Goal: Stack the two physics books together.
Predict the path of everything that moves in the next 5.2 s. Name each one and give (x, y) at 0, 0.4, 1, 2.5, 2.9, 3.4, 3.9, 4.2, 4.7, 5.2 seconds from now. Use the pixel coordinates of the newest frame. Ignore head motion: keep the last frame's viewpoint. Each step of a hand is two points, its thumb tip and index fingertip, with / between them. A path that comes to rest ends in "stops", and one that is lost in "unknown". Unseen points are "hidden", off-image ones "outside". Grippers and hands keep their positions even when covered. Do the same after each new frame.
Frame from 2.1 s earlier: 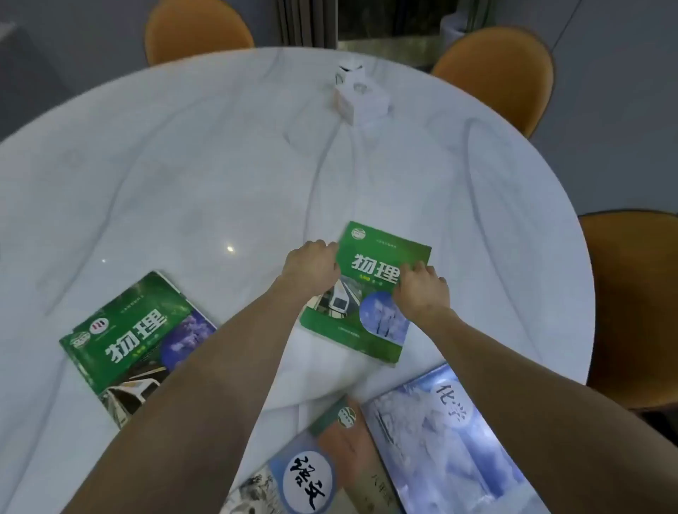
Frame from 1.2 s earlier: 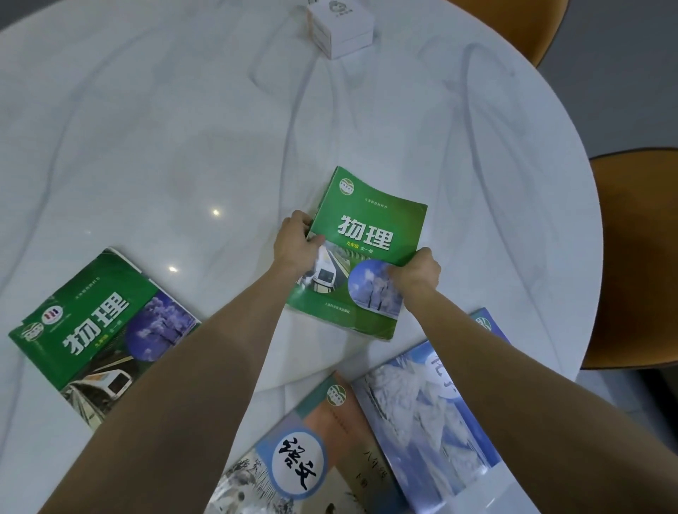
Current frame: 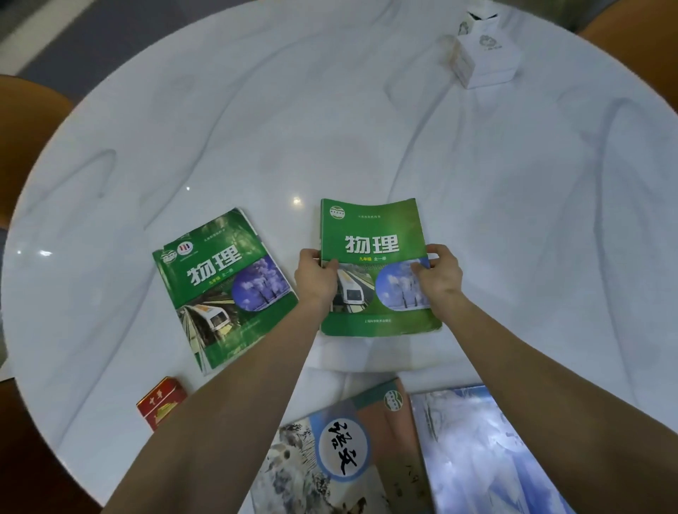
worn green physics textbook with round sticker: (226, 286) (226, 286) (226, 286) (215, 284) (200, 278) (266, 255) (359, 257) (371, 265) (373, 270) (375, 279)
left hand: (331, 262)/(321, 257) (326, 274)/(325, 273) (282, 275)/(277, 266) (179, 302)/(173, 296) (170, 302)/(159, 293) (234, 267)/(226, 256) (316, 259)/(312, 245) (330, 266)/(324, 252) (330, 276)/(322, 275) (332, 279)/(320, 275)
right hand: (420, 264)/(426, 249) (417, 273)/(426, 261) (353, 266)/(355, 252) (248, 280)/(276, 258) (254, 263)/(268, 250) (325, 247)/(338, 236) (407, 261)/(416, 250) (419, 265)/(418, 264) (421, 273)/(419, 283) (424, 276)/(424, 280)

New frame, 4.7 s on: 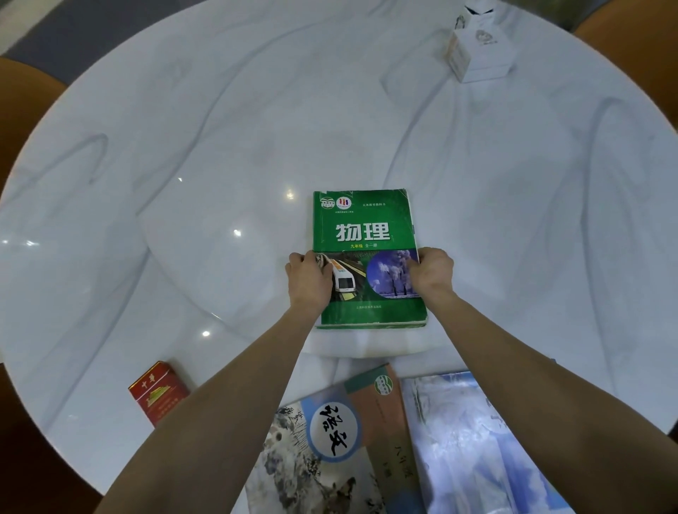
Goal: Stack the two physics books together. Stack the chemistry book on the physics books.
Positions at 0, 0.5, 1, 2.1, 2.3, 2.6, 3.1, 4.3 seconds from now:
worn green physics textbook with round sticker: (367, 255) (369, 263) (394, 312) stops
blue chemistry textbook: (479, 443) (479, 443) (479, 443) (489, 442) (489, 442) (500, 442) (507, 357) (372, 253)
left hand: (324, 263)/(317, 262) (326, 266)/(314, 263) (376, 282)/(371, 272) (472, 389)/(468, 362) (477, 386)/(468, 366) (489, 388)/(501, 376) (457, 318)/(465, 310) (324, 256)/(322, 247)
right hand: (414, 262)/(411, 271) (416, 265)/(416, 269) (450, 296)/(453, 291) (528, 502)/(548, 513) (508, 501)/(528, 511) (525, 512)/(526, 507) (571, 415)/(581, 398) (423, 256)/(425, 243)

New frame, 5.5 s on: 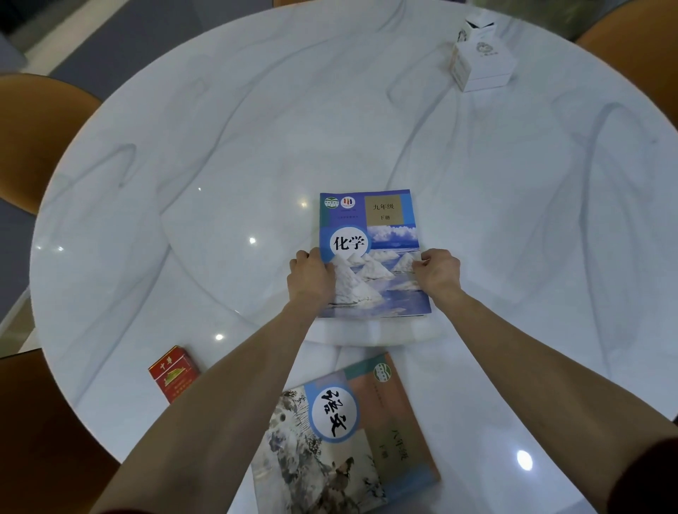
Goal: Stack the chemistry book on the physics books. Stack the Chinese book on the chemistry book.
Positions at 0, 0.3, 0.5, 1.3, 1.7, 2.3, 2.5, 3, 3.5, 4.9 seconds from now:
Chinese textbook with ink painting cover: (341, 438) (341, 438) (341, 438) (342, 445) (340, 446) (339, 439) (345, 422) (368, 350) (377, 267) (373, 254)
left hand: (324, 263)/(317, 257) (331, 278)/(329, 271) (343, 300)/(342, 293) (330, 397)/(326, 368) (327, 395)/(319, 389) (315, 398)/(334, 371) (310, 382)/(327, 360) (317, 319)/(321, 299) (325, 254)/(320, 242) (330, 245)/(321, 248)
right hand: (423, 264)/(425, 266) (427, 280)/(429, 279) (429, 306)/(432, 304) (379, 489)/(382, 510) (366, 501)/outside (369, 499)/(377, 502) (384, 479)/(392, 483) (432, 371)/(432, 357) (432, 257)/(432, 252) (421, 244)/(416, 252)

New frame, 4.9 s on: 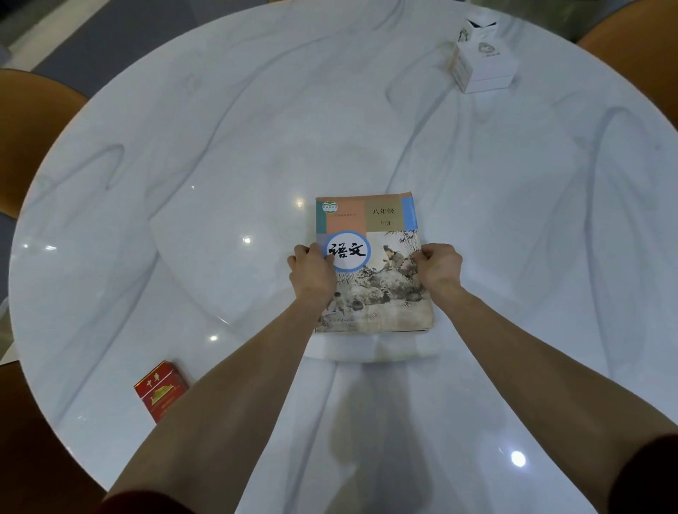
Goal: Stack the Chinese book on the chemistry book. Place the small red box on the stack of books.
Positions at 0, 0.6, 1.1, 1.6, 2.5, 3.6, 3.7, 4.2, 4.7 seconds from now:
small red box: (162, 391) (162, 391) (162, 391) (162, 391) (166, 391) (277, 290) (301, 285) (468, 276) (573, 296)
left hand: (326, 255)/(317, 257) (317, 252)/(312, 247) (287, 275)/(283, 261) (191, 342)/(185, 321) (186, 414)/(158, 365) (289, 314)/(270, 258) (317, 310)/(301, 251) (477, 307)/(467, 248) (589, 326)/(581, 272)
right hand: (421, 253)/(417, 261) (412, 239)/(414, 234) (342, 256)/(341, 242) (242, 317)/(242, 305) (170, 386)/(181, 372) (291, 293)/(286, 277) (320, 289)/(313, 273) (488, 284)/(481, 268) (599, 306)/(589, 293)

